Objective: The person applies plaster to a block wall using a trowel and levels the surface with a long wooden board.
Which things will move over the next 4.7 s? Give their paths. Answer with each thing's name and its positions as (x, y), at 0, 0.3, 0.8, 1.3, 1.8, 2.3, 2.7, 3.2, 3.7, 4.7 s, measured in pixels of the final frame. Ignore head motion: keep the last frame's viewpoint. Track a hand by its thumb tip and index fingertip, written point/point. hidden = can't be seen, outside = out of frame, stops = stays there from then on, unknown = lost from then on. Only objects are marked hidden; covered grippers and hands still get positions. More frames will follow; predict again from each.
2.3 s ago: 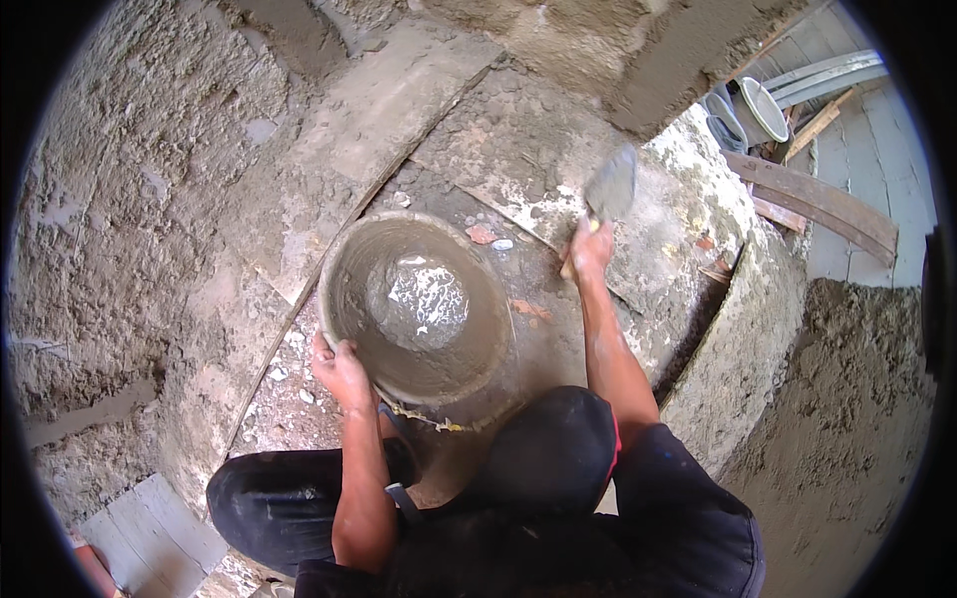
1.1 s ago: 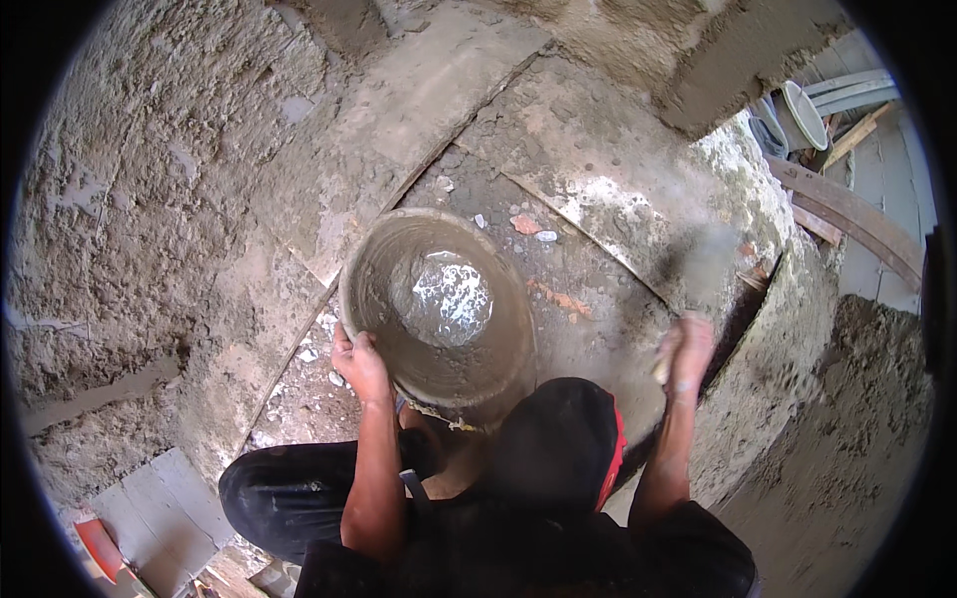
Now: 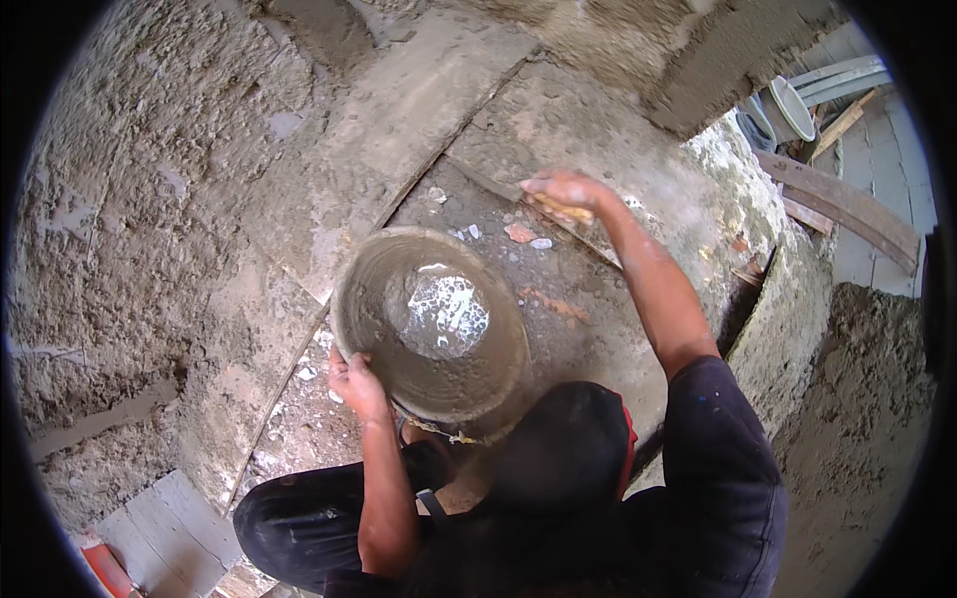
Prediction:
mortar-coated bucket with yellow-tied handle: (429, 327) (434, 328) (433, 330) (442, 318) (434, 326) (427, 329) (433, 302) (580, 314) (624, 349) (674, 262)
pointed trowel with wooden handle: (508, 191) (506, 197) (517, 189) (570, 158) (564, 152) (529, 109) (755, 273) (763, 429) (673, 309) (711, 457)
left hand: (361, 358)/(350, 331) (364, 356)/(355, 332) (366, 356)/(357, 333) (366, 346)/(345, 328) (363, 351)/(354, 328) (364, 354)/(354, 329) (374, 323)/(341, 301) (527, 300)/(511, 239) (593, 320)/(607, 269) (641, 230)/(642, 183)
right hand: (522, 184)/(532, 201) (525, 193)/(530, 212) (536, 180)/(541, 201) (585, 164)/(582, 186) (565, 162)/(565, 168) (524, 117)/(516, 124) (724, 307)/(725, 306) (717, 469)/(729, 462) (662, 353)/(662, 350) (709, 473)/(698, 486)

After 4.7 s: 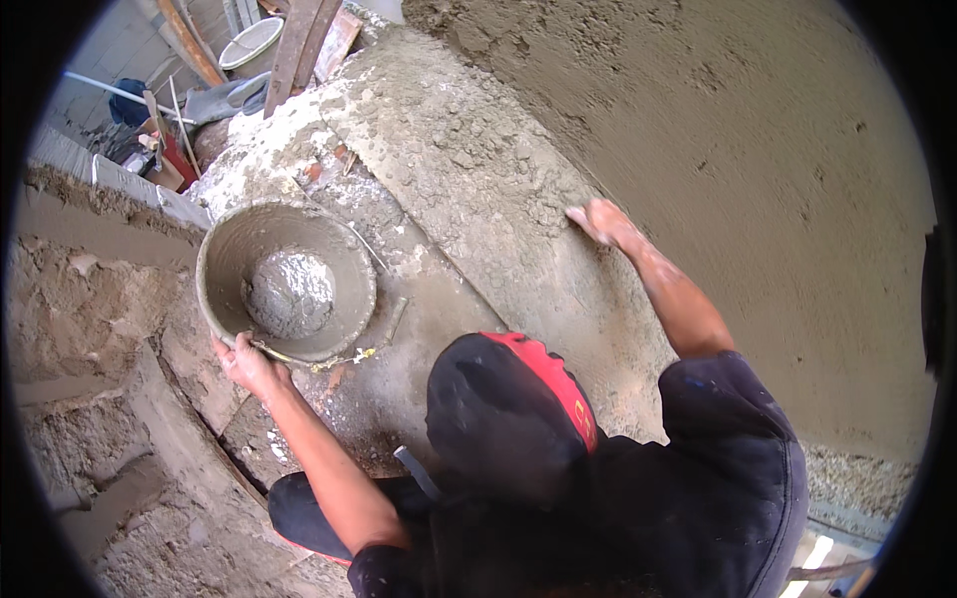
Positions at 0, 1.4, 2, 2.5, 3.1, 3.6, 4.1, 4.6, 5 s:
mortar-coated bucket with yellow-tied handle: (287, 284) (290, 278) (281, 272) (288, 258) (278, 254) (280, 259) (283, 244) (278, 260) (278, 270)
pointed trowel with wooden handle: (550, 206) (487, 138) (511, 176) (491, 117) (448, 215) (457, 90) (415, 148) (357, 136) (370, 101)
left hand: (247, 333)/(218, 320) (227, 320)/(223, 319) (216, 293)/(212, 294) (218, 276)/(217, 276) (208, 264)/(217, 263) (203, 274)/(206, 272) (206, 264)/(211, 258) (200, 278)/(206, 277) (198, 287)/(201, 290)
right hand: (568, 212)/(588, 221) (505, 135)/(514, 160) (529, 191)/(547, 201) (512, 144)/(531, 147) (478, 226)/(496, 219) (465, 99)/(485, 104) (442, 169)/(460, 167) (389, 136)/(403, 141) (395, 96)/(399, 109)

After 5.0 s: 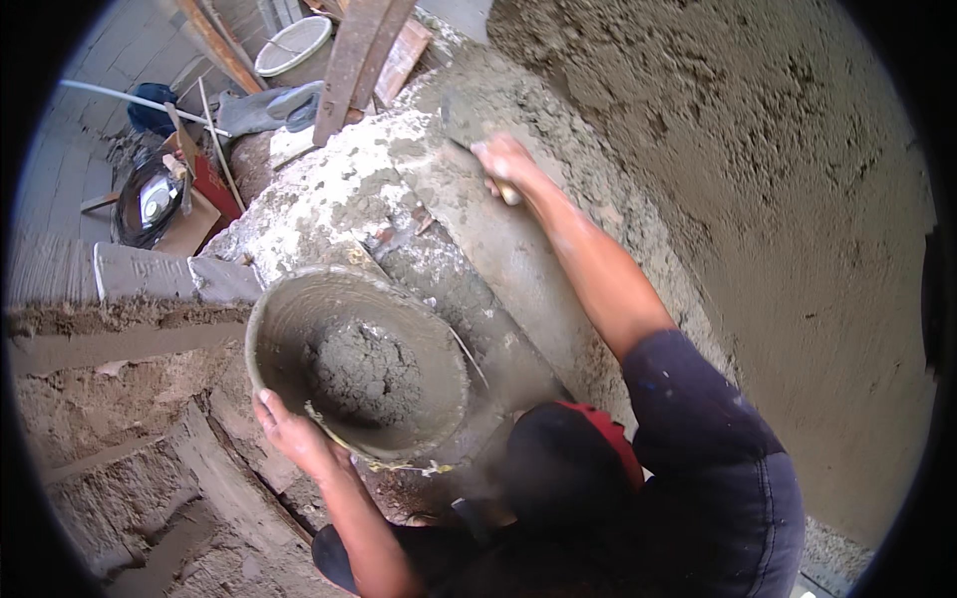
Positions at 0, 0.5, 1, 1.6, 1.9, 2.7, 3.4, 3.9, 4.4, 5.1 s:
pointed trowel with wooden handle: (461, 145) (548, 247) (579, 154) (591, 337) (650, 247) (601, 294) (520, 247) (687, 332) (621, 280) (622, 283)
left hand: (264, 390)/(263, 378) (265, 393)/(265, 380) (271, 384)/(270, 370) (272, 392)/(272, 375) (273, 392)/(274, 373) (282, 386)/(281, 365) (272, 387)/(273, 367) stops
right hand: (491, 143)/(496, 161) (583, 262)/(587, 266) (589, 170)/(606, 174) (626, 358)/(636, 348) (668, 267)/(681, 272) (627, 312)/(639, 310) (572, 314)/(590, 304) (699, 355)/(707, 354) (637, 329)/(652, 324) (639, 332)/(649, 321)

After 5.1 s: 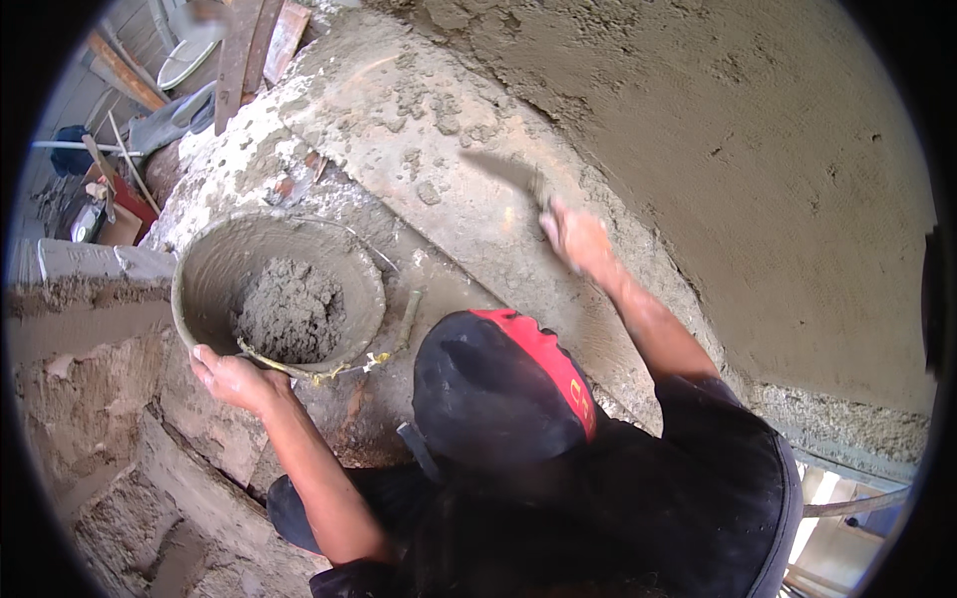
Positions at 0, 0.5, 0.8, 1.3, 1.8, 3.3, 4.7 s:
mortar-coated bucket with yellow-tied handle: (280, 293) (281, 304) (281, 297) (281, 308) (284, 301) (275, 298) (258, 328)
pointed trowel with wooden handle: (517, 178) (636, 148) (481, 195) (477, 72) (441, 127) (694, 390) (671, 336)
left hand: (196, 345)/(197, 337) (202, 359)/(202, 346) (202, 350)/(202, 340) (206, 364)/(205, 353) (210, 356)/(209, 351) (202, 328)/(189, 329) (184, 325)/(160, 339)
right hand: (547, 220)/(556, 210) (610, 199)/(623, 198) (525, 216)/(536, 202) (492, 100)/(508, 100) (472, 158)/(484, 149) (679, 390)/(667, 394) (659, 352)/(655, 355)

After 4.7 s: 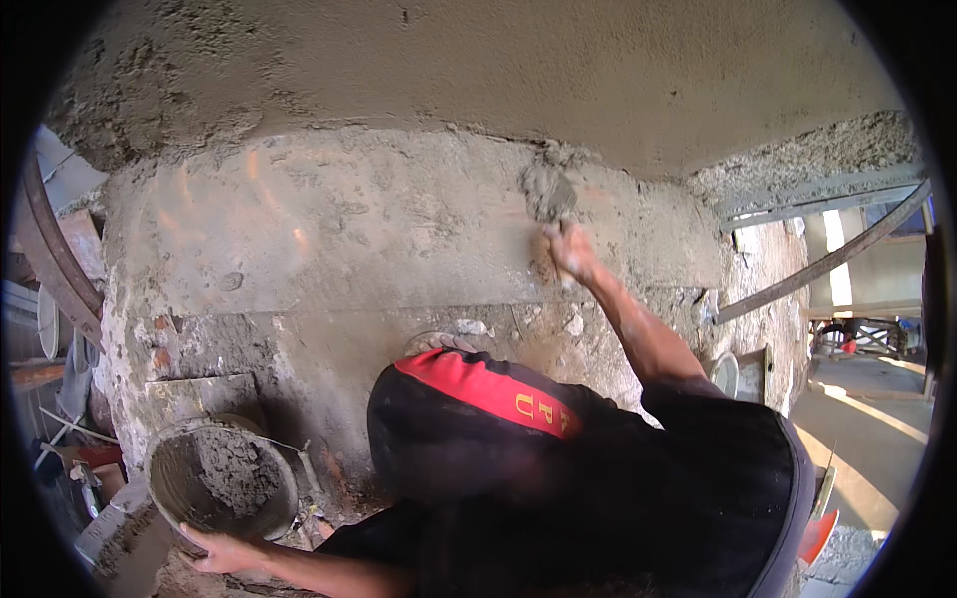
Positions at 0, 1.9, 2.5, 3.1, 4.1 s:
pointed trowel with wooden handle: (549, 200) (466, 171) (403, 154) (177, 308) (408, 179)
left hand: (178, 525)/(181, 545) (186, 513)/(178, 519) (198, 548)/(192, 558) (198, 566)/(192, 570) (210, 562)/(202, 562)
right hand: (548, 224)/(549, 228) (493, 219)/(501, 210) (427, 152)/(453, 150) (246, 311)/(243, 276) (420, 188)/(439, 177)

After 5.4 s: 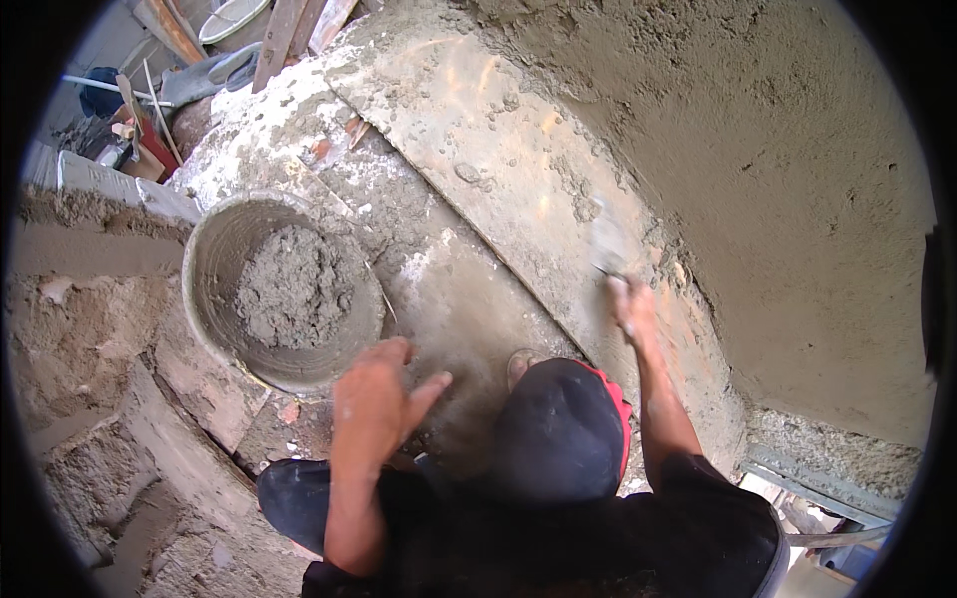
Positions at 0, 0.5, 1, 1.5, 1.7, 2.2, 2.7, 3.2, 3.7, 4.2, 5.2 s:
mortar-coated bucket with yellow-tied handle: (281, 292) (273, 294) (273, 291) (426, 396) (581, 490) (675, 538) (656, 532) stops
pointed trowel with wooden handle: (607, 251) (417, 133) (608, 333) outside outside (645, 541) (643, 554) stops
clear plastic scoop cup with red label: hidden hidden hidden (660, 571) (660, 571) (660, 571) (660, 571) (639, 557) (687, 587) (676, 585) (654, 581)
left hand: (435, 376)/(405, 353) (422, 401)/(386, 374) (307, 371)/(286, 354) (434, 409)/(406, 396) (582, 508)/(559, 501) (680, 548)/(674, 549) (619, 421)/(614, 397) (659, 546)/(675, 532) (666, 535)/(661, 530) (682, 513)/(697, 501) (667, 485)/(645, 482)
right hand: (612, 279)/(613, 278) (431, 196)/(445, 174) (662, 408)/(666, 398) outside outside (655, 597)/(640, 588) outside (635, 552)/(626, 555) (670, 585)/(677, 587) (670, 586)/(671, 590) (634, 560)/(648, 558)

